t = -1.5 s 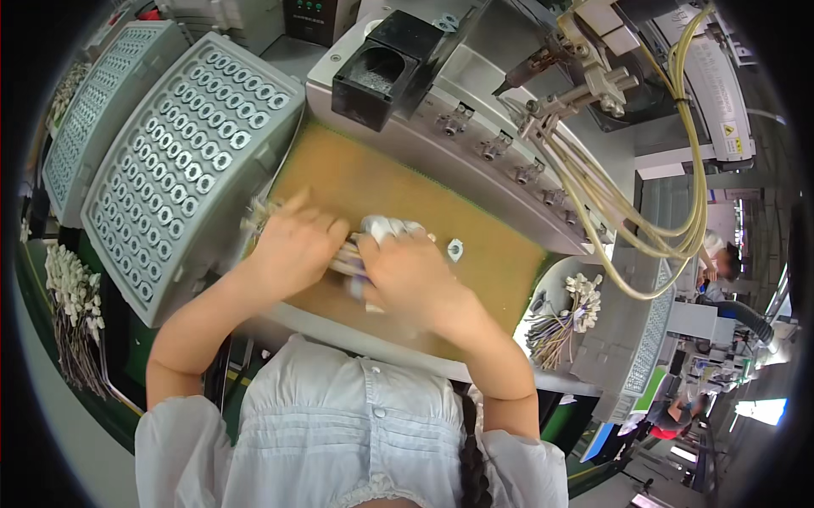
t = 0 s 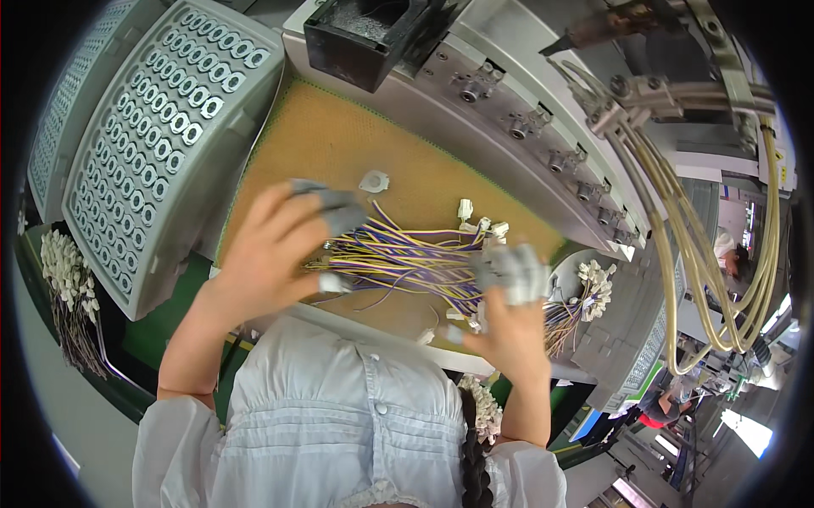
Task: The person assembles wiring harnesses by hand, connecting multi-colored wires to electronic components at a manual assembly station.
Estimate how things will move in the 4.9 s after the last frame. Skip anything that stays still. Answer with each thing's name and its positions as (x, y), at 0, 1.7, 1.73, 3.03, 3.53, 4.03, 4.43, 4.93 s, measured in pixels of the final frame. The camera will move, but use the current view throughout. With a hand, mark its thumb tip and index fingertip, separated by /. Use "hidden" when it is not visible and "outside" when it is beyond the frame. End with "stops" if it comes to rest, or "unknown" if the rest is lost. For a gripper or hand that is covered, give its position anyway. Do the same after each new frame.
metal ring component 1: (374, 182) (368, 184) (373, 178) (403, 264) (435, 280) (473, 237) (523, 204) (521, 124)
yellow and purple wire lead 1: hidden (488, 244) (500, 253) (460, 310) (459, 304) (470, 275) (495, 239) (471, 177)
left hand: (336, 279)/(356, 212) (360, 183)/(384, 166) (359, 185)/(382, 163) (376, 270)/(397, 241) (378, 255)/(397, 247) (363, 235)/(377, 195) (323, 274)/(330, 262) (362, 255)/(378, 245)
right hand: (451, 329)/(491, 259) (466, 229)/(469, 212) (477, 234)/(481, 218) (429, 298)/(445, 286) (436, 283)/(433, 277) (445, 257)/(452, 239) (537, 213)/(492, 199) (531, 163)/(490, 151)

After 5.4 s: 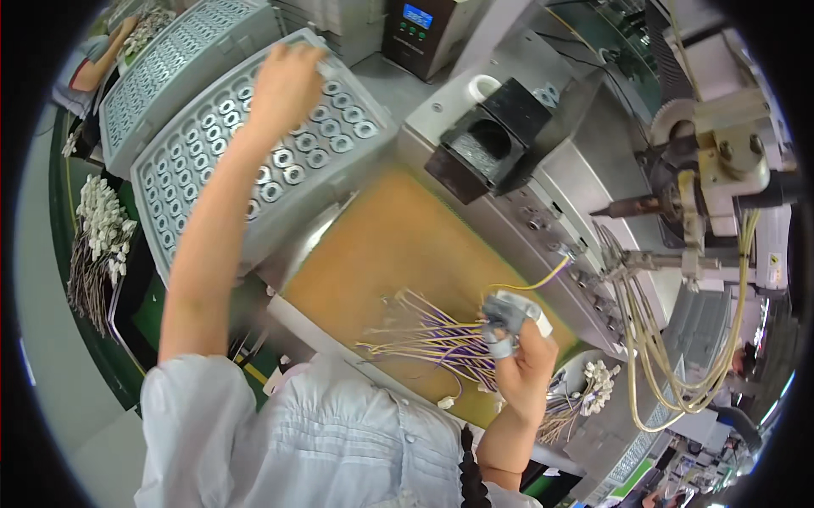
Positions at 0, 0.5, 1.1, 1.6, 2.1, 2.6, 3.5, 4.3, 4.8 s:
metal ring component 2: hidden (343, 71) (466, 331) (496, 340) (570, 281) (581, 273) stops
metal ring component 3: hidden hidden hidden hidden hidden (254, 48) (433, 287) (495, 353) (515, 364)
yellow and purple wire lead 2: (496, 333) (499, 339) (499, 361) (499, 369) (540, 311) (550, 306) stops
yellow and purple wire lead 3: hidden hidden hidden hidden hidden (524, 375) (495, 356) (507, 384) (513, 388)
left hand: (319, 82)/(328, 62) (325, 71)/(317, 32) (435, 331)/(458, 311) (455, 324)/(477, 315) (429, 294)/(430, 253) (251, 60)/(255, 41) (424, 295)/(455, 265) (454, 356)/(482, 343) (466, 344)/(497, 338)
right hand: (497, 326)/(498, 306) (490, 322)/(493, 312) (467, 353)/(479, 345) (480, 348)/(477, 338) (583, 297)/(554, 279) (535, 370)/(533, 350) (486, 339)/(488, 332) (486, 380)/(495, 371) (498, 373)/(492, 355)

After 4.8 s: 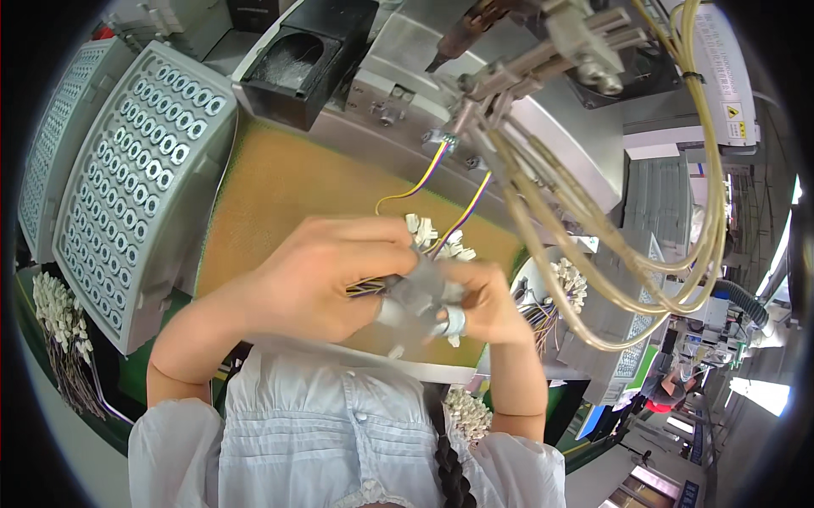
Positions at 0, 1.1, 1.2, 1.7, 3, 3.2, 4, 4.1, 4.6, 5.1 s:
metal ring component 3: (424, 298) (517, 188) stops
metal ring component 4: hidden (111, 134) (112, 133) (351, 274) (522, 252) (527, 244) (547, 209) stops
metal ring component 5: hidden hidden hidden hidden hidden hidden (125, 100) (115, 97) (217, 223) (360, 262)
yellow and purple wire lead 3: (446, 324) (494, 235) stops
yellow and purple wire lead 4: hidden (354, 332) (354, 333) (416, 310) (500, 268) (503, 268) hidden hidden hidden (491, 217)
left hand: (366, 290)/(395, 273) (106, 140)/(108, 122) (107, 141)/(107, 123) (358, 304)/(367, 269) (288, 290)/(257, 221) (132, 152)/(111, 109) (127, 108)/(121, 94) (118, 99)/(104, 84) (202, 241)/(194, 179) (357, 277)/(370, 246)
right hand: (420, 312)/(411, 292) (370, 347)/(348, 335) (366, 348)/(343, 335) (405, 296)/(410, 295) (560, 246)/(525, 235) (563, 234)/(533, 224) (299, 285)/(296, 272) (312, 292)/(308, 274) (316, 303)/(302, 265) (398, 302)/(405, 288)

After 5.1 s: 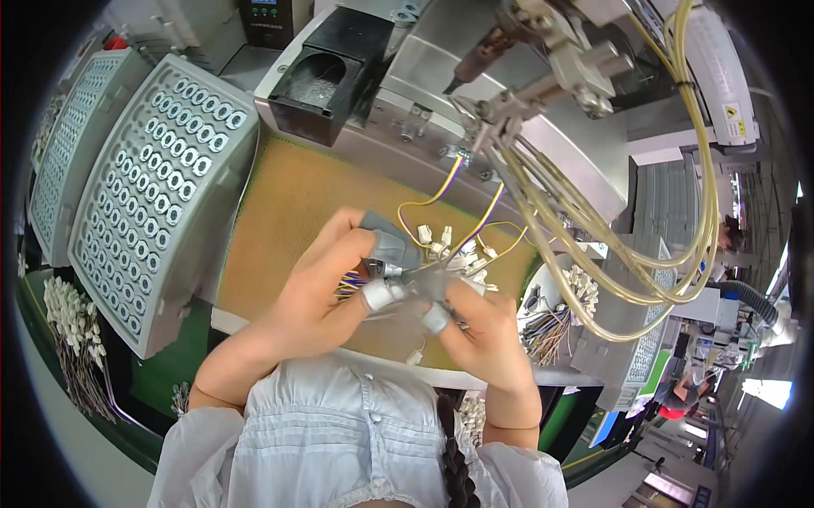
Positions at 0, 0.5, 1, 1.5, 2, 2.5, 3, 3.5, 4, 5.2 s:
metal ring component 5: (385, 269) (422, 301) (444, 311) (547, 274) (576, 277) hidden hidden hidden hidden hidden
metal ring component 6: hidden hidden hidden hidden hidden hidden (164, 81) (189, 42) (299, 250) (372, 255)
yellow and purple wire lead 5: (441, 305) (466, 325) (459, 331) (495, 283) (523, 282) (522, 267) (522, 267) (522, 267) hidden hidden
yellow and purple wire lead 6: hidden hidden hidden hidden hidden hidden hidden hidden (369, 270) (386, 294)
left hand: (383, 283)/(396, 253) (407, 312)/(418, 275) (392, 298)/(418, 287) (323, 307)/(316, 282) (294, 315)/(294, 299) (253, 246)/(271, 215) (162, 96)/(163, 75) (197, 38)/(174, 31) (300, 253)/(305, 213) (336, 283)/(344, 253)
right hand: (421, 307)/(427, 294) (436, 328)/(449, 314) (444, 312)/(441, 309) (553, 286)/(523, 266) (592, 277)/(560, 261) (583, 253)/(575, 241) (606, 275)/(622, 251) (326, 272)/(327, 255) (359, 258)/(361, 251) (361, 288)/(362, 265)

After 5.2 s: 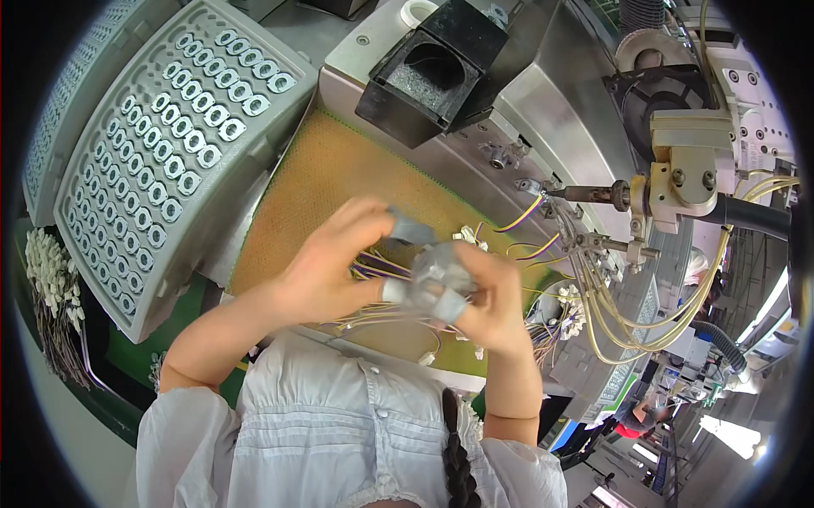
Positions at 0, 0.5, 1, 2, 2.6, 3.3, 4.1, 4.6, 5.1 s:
metal ring component 1: (530, 187) (530, 187) (530, 187) (530, 187) (530, 187) (522, 205) (378, 184) stops
metal ring component 6: (436, 269) (520, 269) (536, 287) (549, 303) (462, 260) (517, 257) (498, 170) (512, 160) (512, 160)
yellow and purple wire lead 6: (445, 311) (489, 307) (503, 315) (517, 329) (455, 297) (495, 295) (451, 234) (472, 205) (472, 205)
yellow and purple wire lead 7: hidden hidden hidden (451, 259) (423, 261) (378, 228) (414, 249) (446, 276) (484, 289)
left hand: (381, 286)/(398, 258) (344, 268)/(359, 252) (432, 270)/(444, 251) (397, 265)/(419, 246) (353, 265)/(373, 250) (284, 264)/(296, 241) (351, 271)/(361, 260) (376, 248)/(398, 222) (224, 26)/outside
right hand: (422, 302)/(422, 277) (481, 295)/(504, 264) (517, 303)/(517, 271) (533, 329)/(532, 287) (423, 300)/(452, 250) (488, 295)/(479, 242) (514, 175)/(467, 168) (435, 286)/(449, 245) (470, 276)/(470, 262)

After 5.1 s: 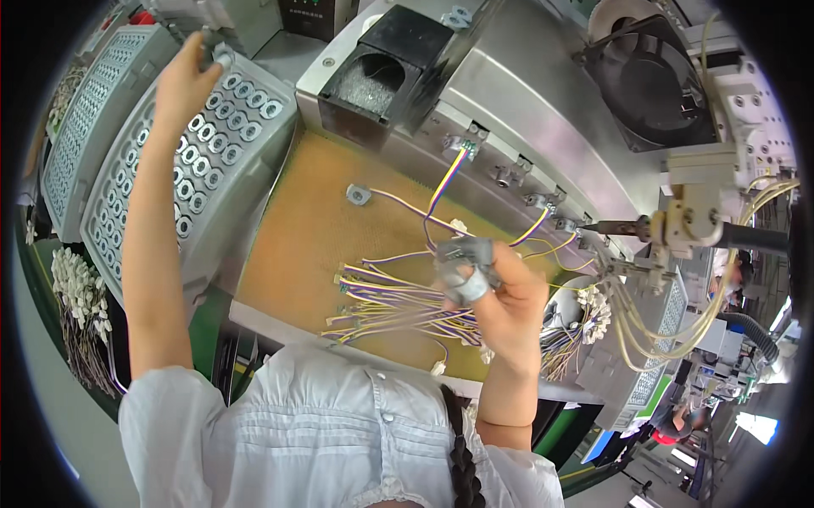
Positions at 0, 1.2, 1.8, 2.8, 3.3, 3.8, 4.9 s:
metal ring component 7: (216, 51) (445, 273) (491, 235) (510, 179) stops
metal ring component 8: hidden hidden hidden hidden (208, 83) (452, 265) (477, 266)
yellow and purple wire lead 7: (455, 282) (461, 300) (461, 269) (490, 215) stops
yellow and purple wire lead 8: hidden hidden hidden hidden (468, 285) (490, 290) (472, 303)
left hand: (217, 65)/(207, 41) (395, 262)/(424, 250) (352, 269)/(364, 257) (321, 198)/(322, 167) (196, 94)/(188, 64) (423, 279)/(441, 236) (411, 271)/(434, 248)
right hand: (446, 271)/(447, 258) (440, 294)/(439, 284) (496, 247)/(461, 238) (452, 305)/(443, 279) (451, 293)/(447, 276) (469, 284)/(474, 280) (480, 285)/(459, 262)

